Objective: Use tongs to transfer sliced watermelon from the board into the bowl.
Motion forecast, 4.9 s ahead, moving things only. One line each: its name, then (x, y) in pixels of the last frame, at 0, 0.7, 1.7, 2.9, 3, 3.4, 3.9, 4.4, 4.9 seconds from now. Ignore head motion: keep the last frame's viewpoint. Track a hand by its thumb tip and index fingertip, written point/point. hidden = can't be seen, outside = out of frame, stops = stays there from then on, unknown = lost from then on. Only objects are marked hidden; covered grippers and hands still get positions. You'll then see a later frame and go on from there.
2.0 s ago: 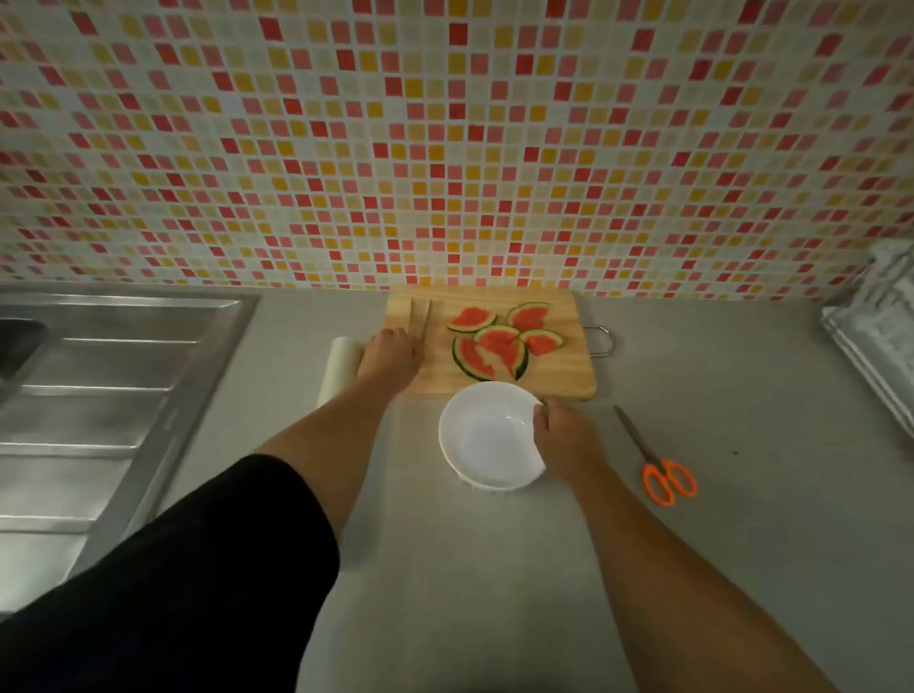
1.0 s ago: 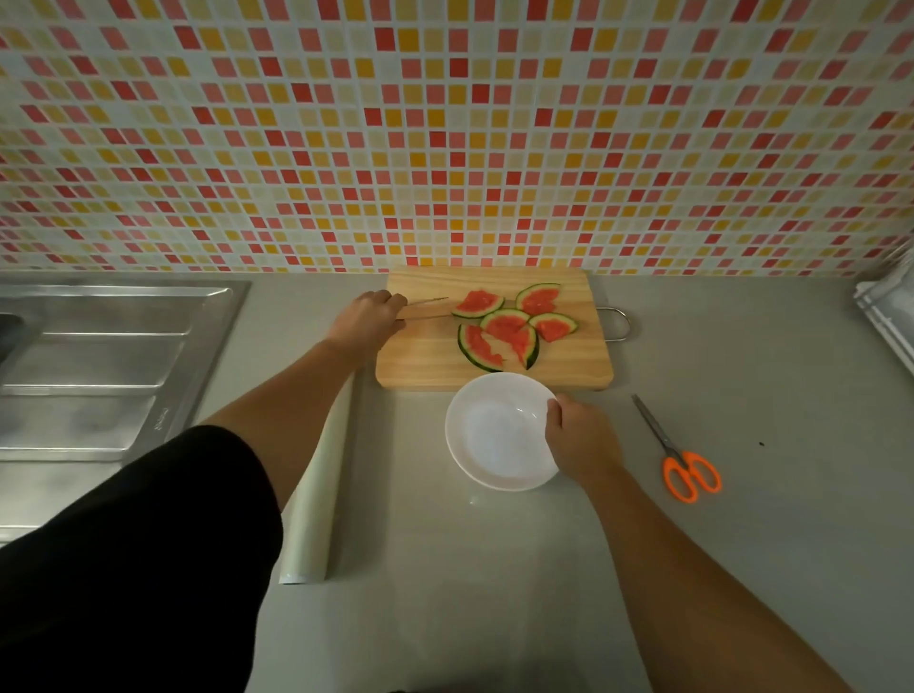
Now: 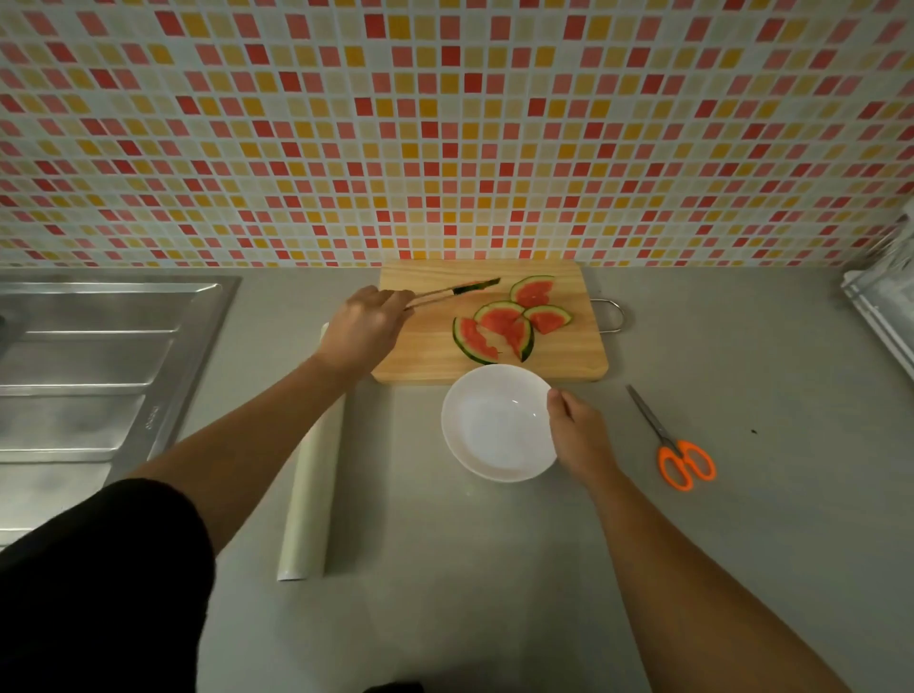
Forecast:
metal tongs: (431, 296) (437, 422) (427, 327) (433, 330) (428, 322) (414, 345) (432, 343) (433, 319) (451, 317)
watermelon slice: (476, 286) (490, 420) stops
left hand: (404, 312)/(403, 298) (414, 424)/(427, 400) (415, 331)/(408, 340) (423, 332)/(417, 329) (421, 325)/(414, 323) (413, 339)/(393, 357) (424, 340)/(417, 349) (427, 322)/(426, 330) (457, 316)/(439, 325)

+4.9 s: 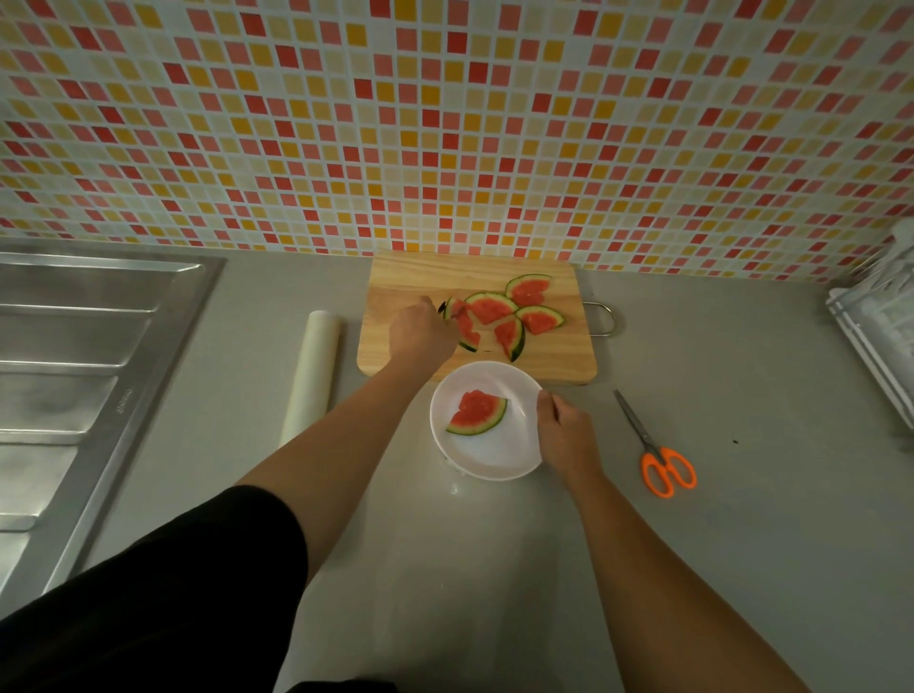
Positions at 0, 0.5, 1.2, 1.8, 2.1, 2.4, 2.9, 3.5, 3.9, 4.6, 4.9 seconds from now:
metal tongs: (443, 313) (445, 308) (432, 313) (440, 314) (444, 311) (445, 311) (448, 312) (428, 301) (461, 395) (458, 333) (466, 322)
watermelon slice: (463, 326) (459, 326) (453, 327) (456, 323) (457, 323) (459, 322) (455, 325) (452, 300) (490, 412) (499, 434) (499, 434)
left hand: (449, 312)/(430, 320) (439, 318)/(432, 311) (427, 316)/(411, 317) (450, 322)/(425, 314) (452, 331)/(433, 309) (449, 332)/(440, 306) (446, 328)/(439, 309) (417, 305)/(415, 311) (453, 401)/(446, 393) (445, 340)/(439, 327) (457, 322)/(458, 318)

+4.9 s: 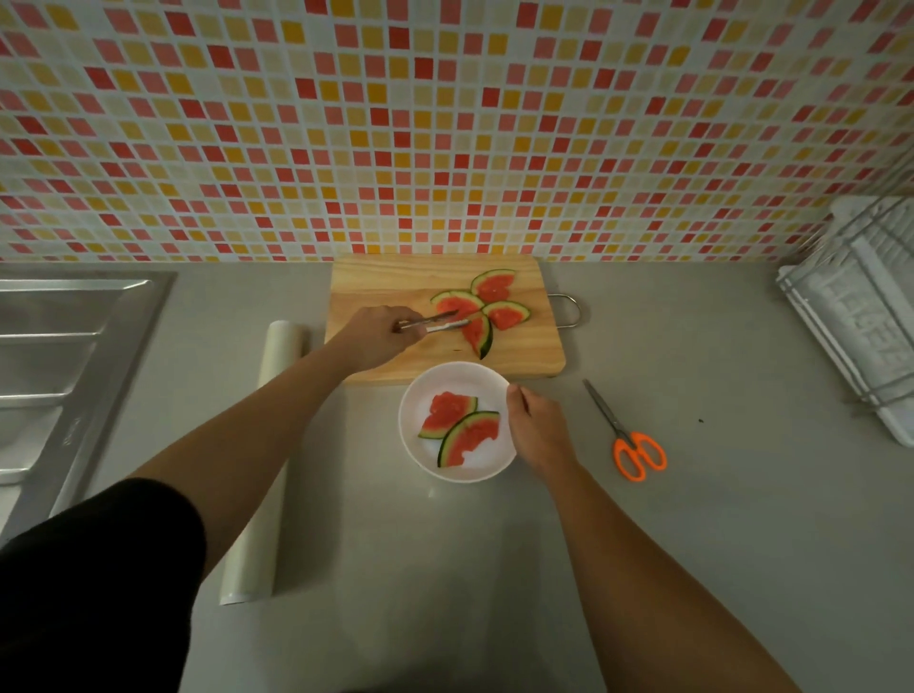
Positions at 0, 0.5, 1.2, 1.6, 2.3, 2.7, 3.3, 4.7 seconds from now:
metal tongs: (431, 323) (472, 334) (381, 343) (400, 348) (403, 407) (412, 441) (399, 291) (415, 311)
watermelon slice: (478, 334) (480, 336) (435, 328) (435, 327) (458, 396) (464, 449) (466, 439) (466, 439)
left hand: (422, 323)/(423, 319) (466, 332)/(474, 312) (376, 353)/(372, 328) (394, 356)/(389, 340) (387, 414)/(403, 399) (411, 436)/(421, 418) (387, 286)/(388, 301) (393, 312)/(395, 330)

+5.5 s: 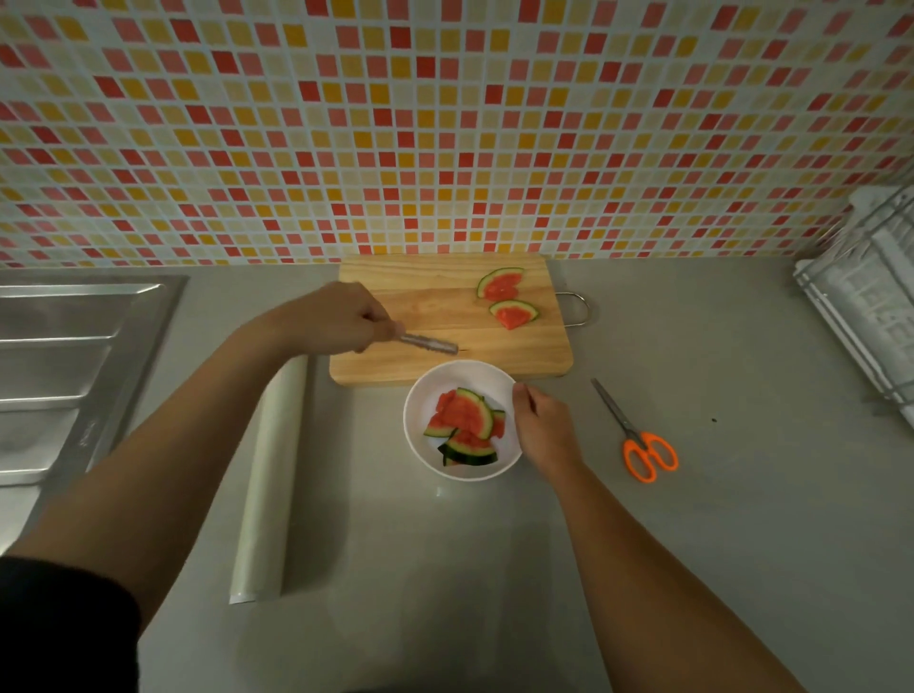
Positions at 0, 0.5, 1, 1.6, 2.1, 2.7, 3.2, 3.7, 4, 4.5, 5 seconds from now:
metal tongs: (417, 340) (456, 288) (454, 294) (438, 292) (413, 419) (429, 302) (464, 308) (469, 308) (490, 307) (430, 304) (408, 342)
white bowl: (464, 420) (466, 421) (464, 422) (464, 420) (465, 420) (484, 421) stops
watermelon slice: (500, 284) (503, 281) (509, 281) (501, 277) (476, 451) (496, 451) stops
watermelon slice: (513, 314) (513, 314) (513, 314) (513, 314) (513, 314) (513, 314) (515, 313) (530, 323) (528, 323) (467, 319) (440, 321)
left hand: (404, 319)/(369, 346) (444, 282)/(436, 306) (448, 290)/(447, 304) (414, 293)/(420, 302) (395, 401)/(388, 416) (415, 304)/(414, 309) (450, 304)/(447, 318) (459, 304)/(462, 315) (480, 303)/(480, 308) (417, 299)/(418, 302) (395, 356)/(386, 337)
right hand: (518, 384)/(510, 409) (520, 388)/(516, 416) (519, 388)/(514, 418) (518, 385)/(514, 414) (524, 384)/(517, 419) (541, 387)/(539, 420) (545, 389)/(542, 418) (545, 389)/(542, 418) (544, 388)/(536, 417) (545, 390)/(539, 418) (546, 388)/(544, 421)

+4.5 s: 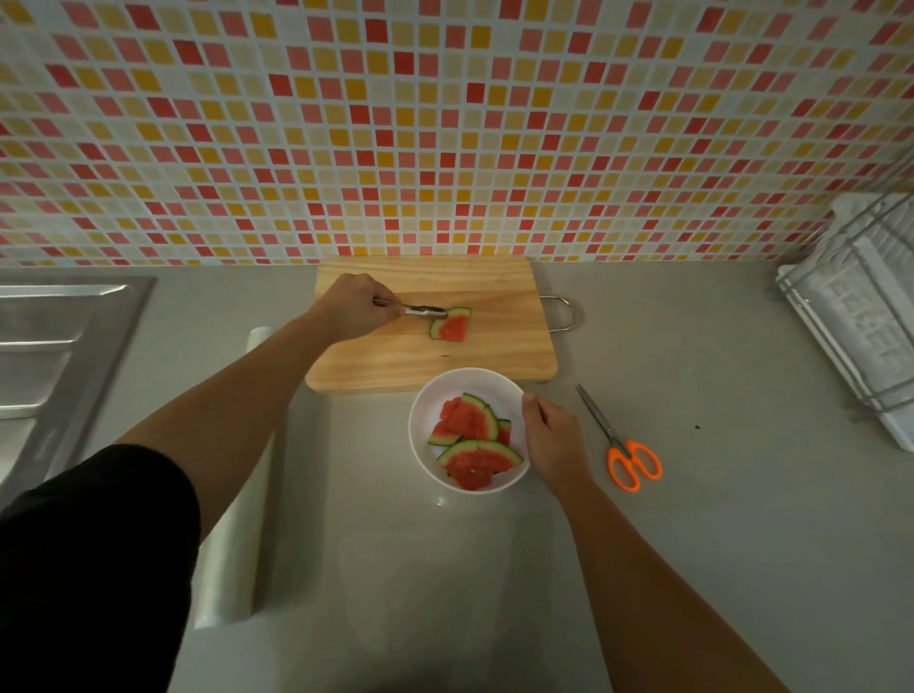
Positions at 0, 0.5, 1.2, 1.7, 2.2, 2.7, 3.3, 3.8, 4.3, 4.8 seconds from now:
metal tongs: (411, 309) (387, 350) (397, 346) (389, 341) (385, 355) (391, 355) (408, 445) (363, 303) (353, 284) (358, 281)
watermelon slice: (450, 324) (421, 328) (427, 320) (415, 314) (416, 323) (425, 317) (449, 411) (441, 424) stops
left hand: (398, 304)/(399, 306) (374, 364)/(365, 343) (384, 358)/(372, 345) (367, 357)/(362, 347) (367, 367)/(361, 361) (371, 373)/(366, 359) (400, 447)/(396, 421) (364, 315)/(354, 321) (353, 306)/(350, 309) (354, 295)/(341, 297)

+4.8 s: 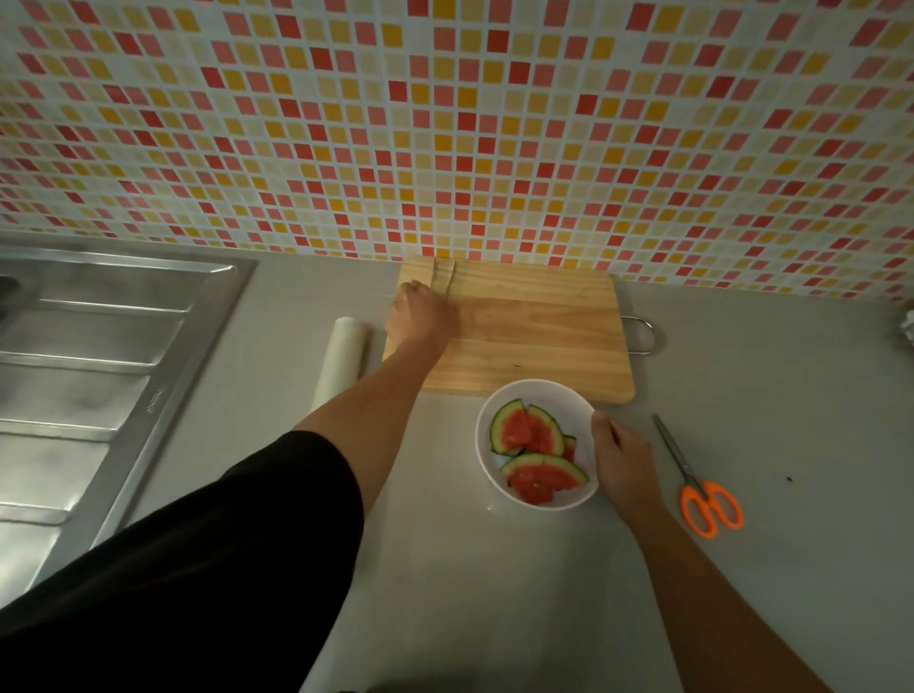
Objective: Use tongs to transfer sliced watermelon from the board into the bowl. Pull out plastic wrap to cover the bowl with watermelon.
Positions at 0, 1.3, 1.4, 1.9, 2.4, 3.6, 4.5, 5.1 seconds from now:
white bowl: (538, 444) (510, 503) stops
roll of plastic wrap: (334, 383) (333, 433) (332, 432) (314, 414) (269, 361) (374, 355) (427, 364) (415, 358)
left hand: (434, 296)/(420, 297) (316, 416)/(302, 419) (319, 425)/(296, 436) (294, 422)/(295, 470) (227, 395)/(278, 422) (339, 403)/(378, 390) (394, 393)/(432, 384) (405, 408)/(410, 358)
right hand: (597, 414)/(588, 444) (537, 391)/(527, 395) (502, 385)/(495, 390) (407, 385)/(404, 385) (277, 407)/(286, 418) (388, 325)/(391, 334) (516, 206)/(517, 213) (603, 221)/(549, 236)

